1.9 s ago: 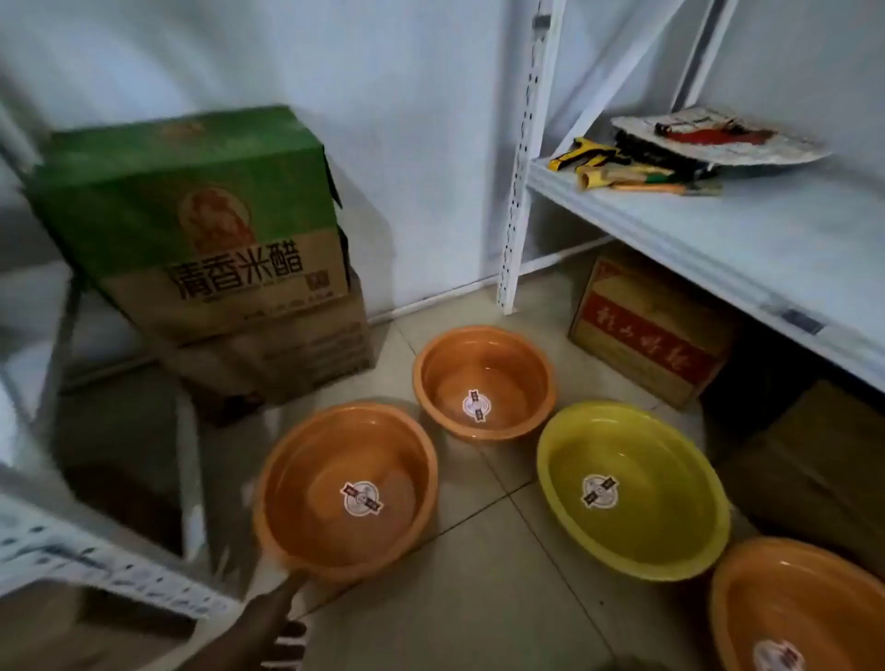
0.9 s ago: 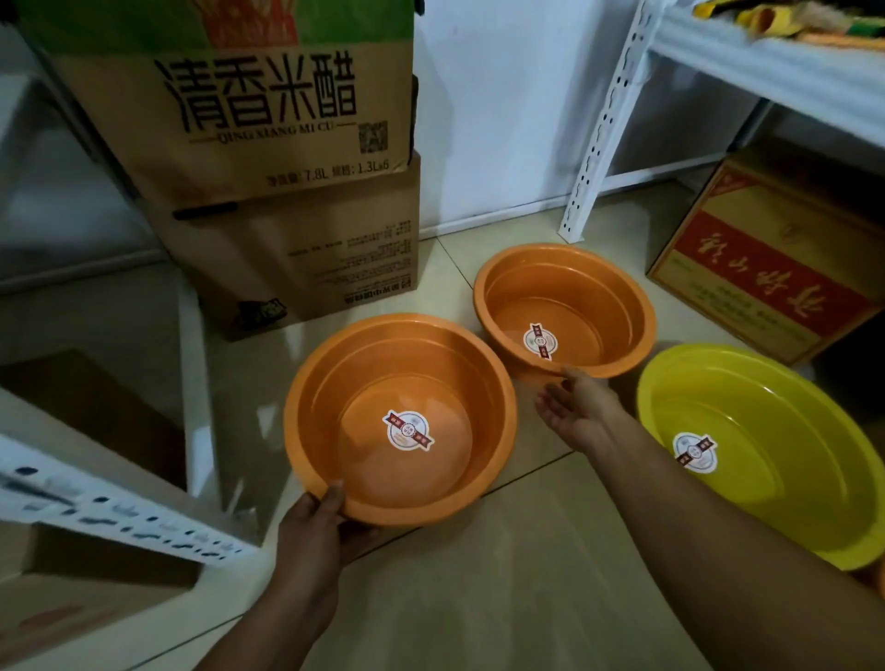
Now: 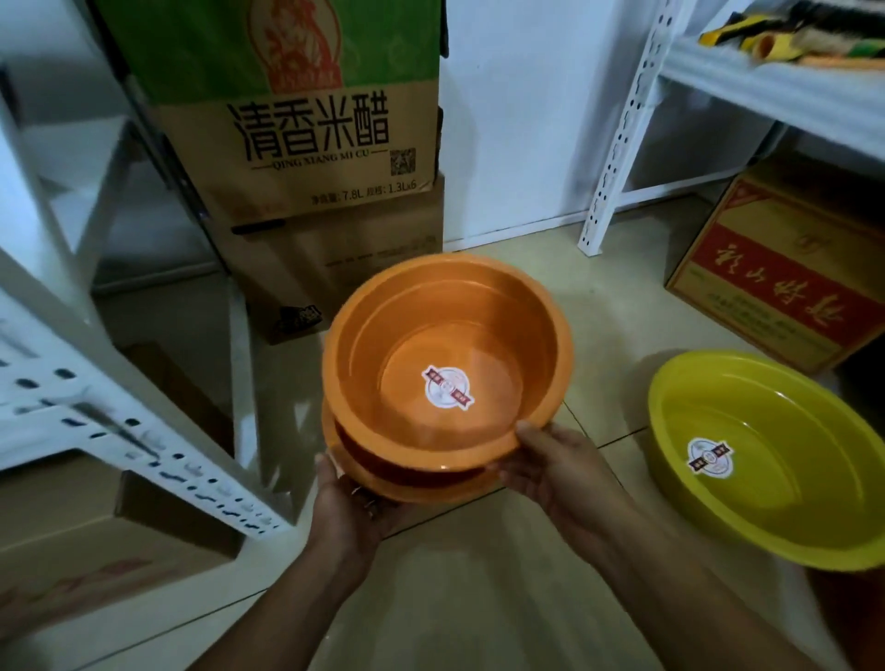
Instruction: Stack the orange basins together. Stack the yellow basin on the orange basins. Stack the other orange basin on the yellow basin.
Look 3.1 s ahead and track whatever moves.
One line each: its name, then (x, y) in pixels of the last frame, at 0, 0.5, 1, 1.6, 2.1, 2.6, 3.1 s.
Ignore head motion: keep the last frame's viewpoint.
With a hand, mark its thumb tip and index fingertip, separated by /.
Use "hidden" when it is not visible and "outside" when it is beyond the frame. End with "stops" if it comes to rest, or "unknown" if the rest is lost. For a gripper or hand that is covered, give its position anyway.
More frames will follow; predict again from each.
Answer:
orange plastic basin: (447, 360) (422, 404) (498, 415) (544, 487) hidden hidden hidden
yellow plastic basin: (772, 457) (772, 457) (775, 451) (614, 355) (576, 439) (655, 452) (718, 484)
left hand: (326, 450)/(379, 453) (373, 453)/(381, 446) (456, 460)/(462, 446) (491, 443)/(520, 460) (516, 463)/(526, 470) (591, 476)/(597, 481) (662, 522)/(653, 507)
right hand: (517, 424)/(500, 431) (578, 460)/(563, 480) (735, 492)/(729, 492) (689, 459)/(675, 451) (648, 532)/(643, 576) outside outside

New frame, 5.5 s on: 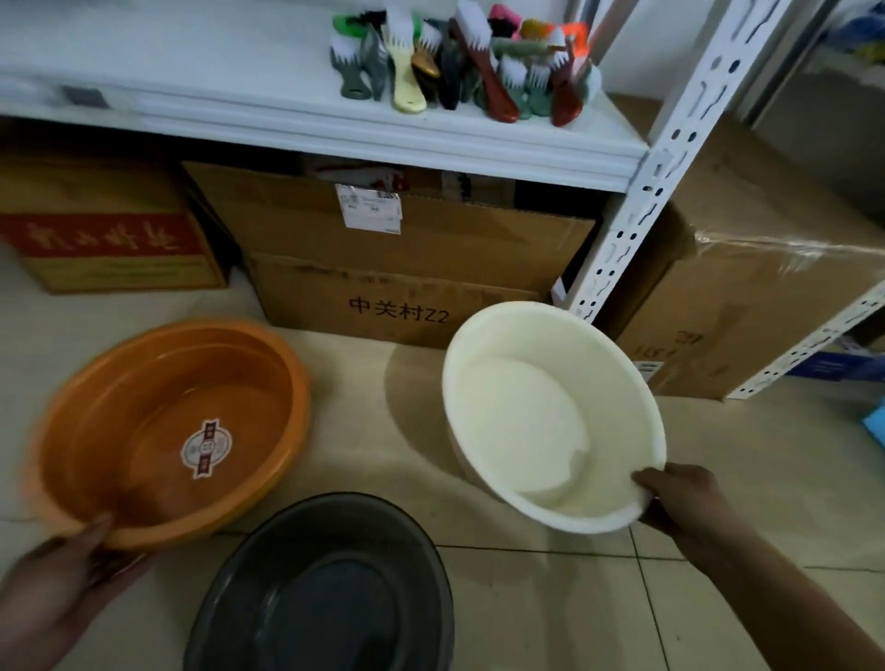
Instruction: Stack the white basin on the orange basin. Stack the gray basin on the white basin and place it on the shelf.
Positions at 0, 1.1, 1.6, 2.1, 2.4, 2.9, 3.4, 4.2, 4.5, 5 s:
orange plastic basin: hidden (200, 521) (198, 523) (198, 523) (198, 523) (198, 523) (198, 523) (203, 522) (203, 523) (149, 544)
translucent gray basin: (325, 598) (325, 598) (325, 598) (386, 608) (372, 626) (144, 436) (189, 406) (200, 414) (199, 415) (157, 410)

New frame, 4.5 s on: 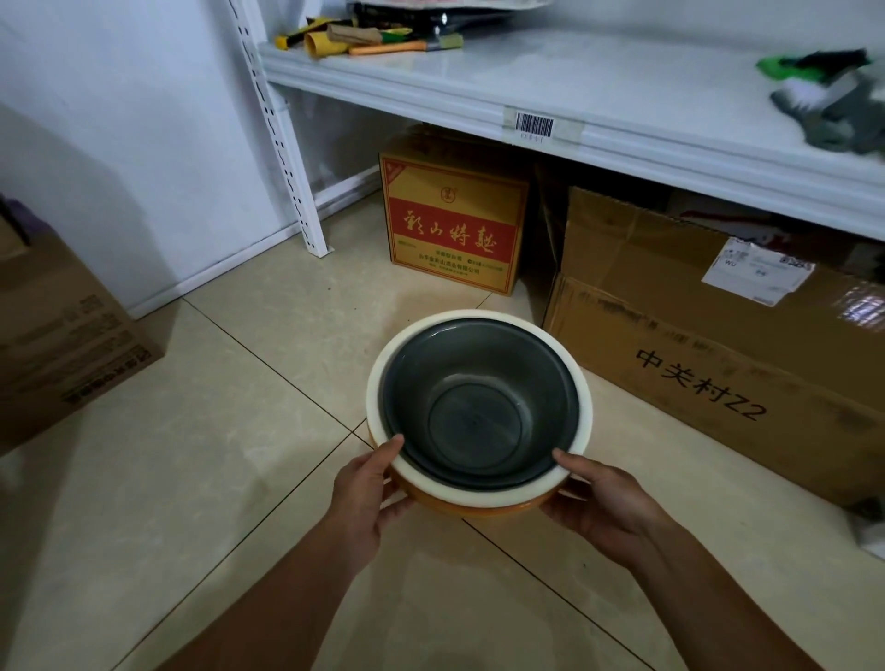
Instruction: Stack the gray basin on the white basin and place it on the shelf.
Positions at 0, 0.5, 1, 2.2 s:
orange plastic basin: hidden hidden (451, 390) (641, 32)
orange plastic basin: (478, 510) (465, 515) (448, 365) outside
white plastic basin: (478, 411) (464, 426) hidden hidden
translucent gray basin: (478, 404) (467, 398) (452, 77) outside
left hand: (402, 441)/(402, 447) (378, 433)/(386, 435) (287, 228)/(305, 235) outside/(531, 2)
right hand: (548, 459)/(543, 459) (548, 460)/(538, 460) (614, 280)/(591, 303) outside

